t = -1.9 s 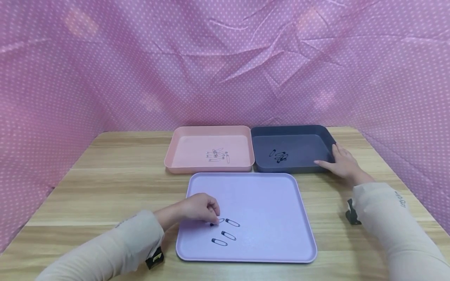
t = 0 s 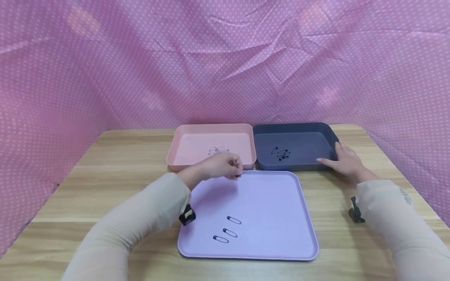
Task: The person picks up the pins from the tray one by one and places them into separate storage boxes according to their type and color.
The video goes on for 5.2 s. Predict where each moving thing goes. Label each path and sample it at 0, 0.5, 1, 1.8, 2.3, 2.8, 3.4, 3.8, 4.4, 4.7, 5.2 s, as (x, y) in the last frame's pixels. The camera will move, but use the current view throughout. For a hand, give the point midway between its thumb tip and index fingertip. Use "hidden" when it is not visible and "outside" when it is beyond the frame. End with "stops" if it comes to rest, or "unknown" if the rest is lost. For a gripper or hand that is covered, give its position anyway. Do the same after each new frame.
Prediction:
black safety pin: (240, 173) (261, 158) hidden hidden hidden hidden hidden (272, 148) stops
left hand: (238, 172) (260, 152) (271, 148) (277, 146) (273, 149) (274, 147) (271, 145) (262, 153) (240, 180) (234, 196) (230, 211)

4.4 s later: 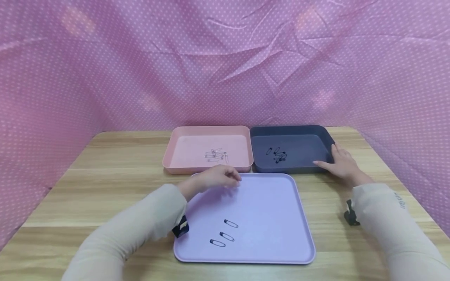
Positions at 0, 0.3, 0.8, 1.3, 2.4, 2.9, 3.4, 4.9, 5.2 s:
black safety pin: (231, 223) (231, 223) (231, 223) (231, 223) (231, 218) (243, 189) (257, 166) hidden hidden
left hand: (237, 182) (232, 198) (227, 213) (224, 217) (223, 216) (236, 185) (252, 161) (270, 146) (270, 149)

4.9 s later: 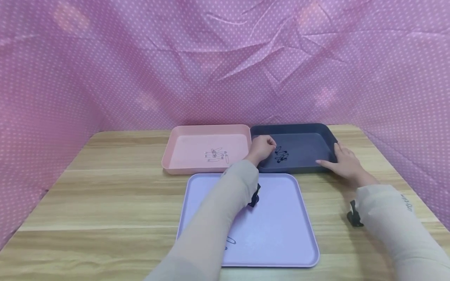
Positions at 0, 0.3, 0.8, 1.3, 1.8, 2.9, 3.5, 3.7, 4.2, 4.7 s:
left hand: (272, 146) (272, 149) (268, 151) (272, 149) (266, 152) (241, 179) (225, 211) (224, 217) (223, 223) (221, 231)

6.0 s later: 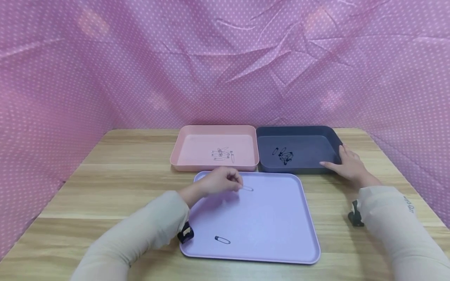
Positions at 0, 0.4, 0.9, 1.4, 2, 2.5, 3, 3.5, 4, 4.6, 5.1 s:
black safety pin: (246, 188) (260, 167) hidden hidden hidden hidden hidden hidden hidden hidden hidden
left hand: (239, 187) (252, 166) (269, 153) (275, 147) (277, 148) (278, 151) (277, 151) (279, 150) (279, 154) (264, 166) (253, 182)

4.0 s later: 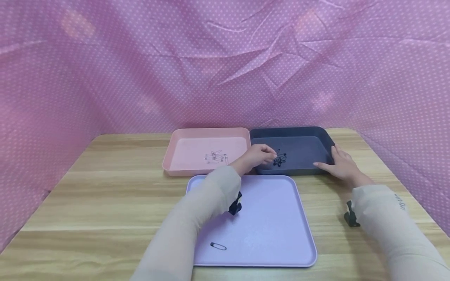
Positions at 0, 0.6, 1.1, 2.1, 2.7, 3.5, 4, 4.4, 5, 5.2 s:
black safety pin: (218, 246) (218, 246) (218, 246) (218, 246) (218, 246) (215, 248) (227, 211) (245, 178) (262, 161) hidden
left hand: (273, 155) (258, 169) (247, 185) (221, 221) (211, 237) (210, 243) (220, 208) (237, 175) (256, 156) (261, 152)

